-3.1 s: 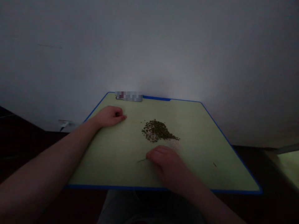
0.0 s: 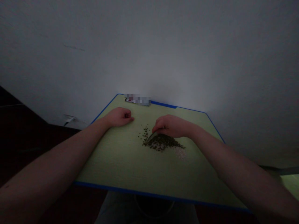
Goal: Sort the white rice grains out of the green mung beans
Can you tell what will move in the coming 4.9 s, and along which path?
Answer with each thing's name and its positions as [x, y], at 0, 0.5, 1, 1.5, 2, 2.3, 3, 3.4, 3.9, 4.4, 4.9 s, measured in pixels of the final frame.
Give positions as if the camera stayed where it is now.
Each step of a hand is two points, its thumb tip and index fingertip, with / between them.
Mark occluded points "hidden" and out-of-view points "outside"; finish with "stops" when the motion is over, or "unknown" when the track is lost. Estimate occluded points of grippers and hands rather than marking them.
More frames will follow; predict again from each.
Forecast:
clear plastic protractor: [155, 137] [159, 117] [145, 128] [162, 118] [154, 126] [144, 124] [155, 119] [155, 126] [148, 131] [160, 127] [160, 123]
right hand: [159, 132]/[152, 134] [161, 113]/[157, 112] [145, 125]/[140, 124] [163, 115]/[159, 113] [155, 123]/[150, 122] [145, 120]/[140, 119] [156, 115]/[151, 115] [155, 122]/[150, 122] [147, 125]/[142, 126] [161, 122]/[156, 122] [163, 120]/[159, 118]

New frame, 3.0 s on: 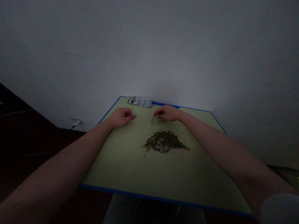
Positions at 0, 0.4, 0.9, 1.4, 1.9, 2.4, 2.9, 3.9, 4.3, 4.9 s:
clear plastic protractor: [158, 120] [158, 127] [151, 132] [163, 128] [163, 124] [141, 123] [138, 146] [125, 167] [148, 173] [173, 155]
left hand: [135, 116]/[129, 119] [135, 117]/[128, 119] [136, 116]/[129, 119] [135, 117]/[129, 119] [135, 117]/[129, 119] [130, 107]/[129, 115] stops
right hand: [158, 116]/[154, 116] [158, 123]/[153, 123] [150, 127]/[145, 127] [165, 123]/[159, 123] [166, 121]/[162, 119] [143, 120]/[140, 117] [140, 142]/[135, 140] [124, 157]/[117, 168] [145, 163]/[138, 174] [179, 154]/[170, 151]

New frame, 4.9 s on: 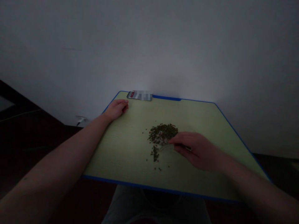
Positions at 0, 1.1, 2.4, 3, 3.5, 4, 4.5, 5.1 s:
clear plastic protractor: [170, 147] [166, 150] [156, 150] [155, 161] [166, 168] [167, 175] [168, 179] [168, 167]
right hand: [176, 146]/[167, 144] [172, 152]/[165, 149] [162, 148]/[155, 144] [161, 154]/[152, 153] [171, 162]/[172, 164] [173, 168]/[173, 169] [175, 174]/[175, 174] [173, 161]/[171, 162]

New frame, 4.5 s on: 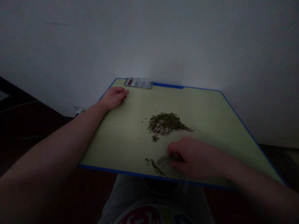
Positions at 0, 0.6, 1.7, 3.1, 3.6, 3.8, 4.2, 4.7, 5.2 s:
clear plastic protractor: [169, 168] [169, 157] [152, 160] [157, 168] [160, 164] [162, 162] [169, 164] [171, 169] [164, 159]
right hand: [177, 163]/[176, 163] [175, 150]/[172, 151] [156, 151]/[145, 152] [166, 160]/[151, 171] [166, 155]/[155, 159] [166, 153]/[158, 155] [172, 159]/[173, 162] [175, 163]/[176, 165] [168, 154]/[165, 157]

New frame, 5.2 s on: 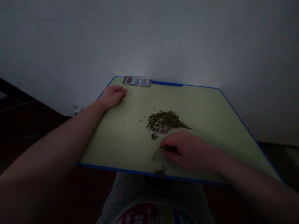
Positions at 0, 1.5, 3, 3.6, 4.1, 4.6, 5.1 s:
clear plastic protractor: [163, 156] [162, 164] [169, 135] [170, 135] [170, 134] stops
right hand: [167, 152]/[164, 154] [167, 160]/[161, 163] [176, 138]/[172, 138] [175, 138]/[171, 139] [175, 136]/[172, 136] [173, 134]/[170, 135] [174, 133]/[172, 134]

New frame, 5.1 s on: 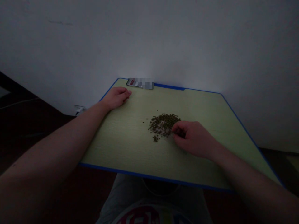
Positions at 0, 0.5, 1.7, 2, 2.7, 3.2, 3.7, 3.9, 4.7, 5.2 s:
clear plastic protractor: [172, 135] [168, 135] [168, 136] [168, 136] [167, 135] [167, 137] [164, 138] [164, 138] [157, 156] [162, 166]
right hand: [176, 136]/[174, 137] [175, 137]/[171, 137] [174, 138]/[171, 138] [175, 138]/[172, 138] [174, 137]/[170, 137] [173, 140]/[169, 139] [171, 139]/[166, 140] [172, 139]/[166, 139] [160, 151]/[152, 150] [167, 162]/[160, 164]

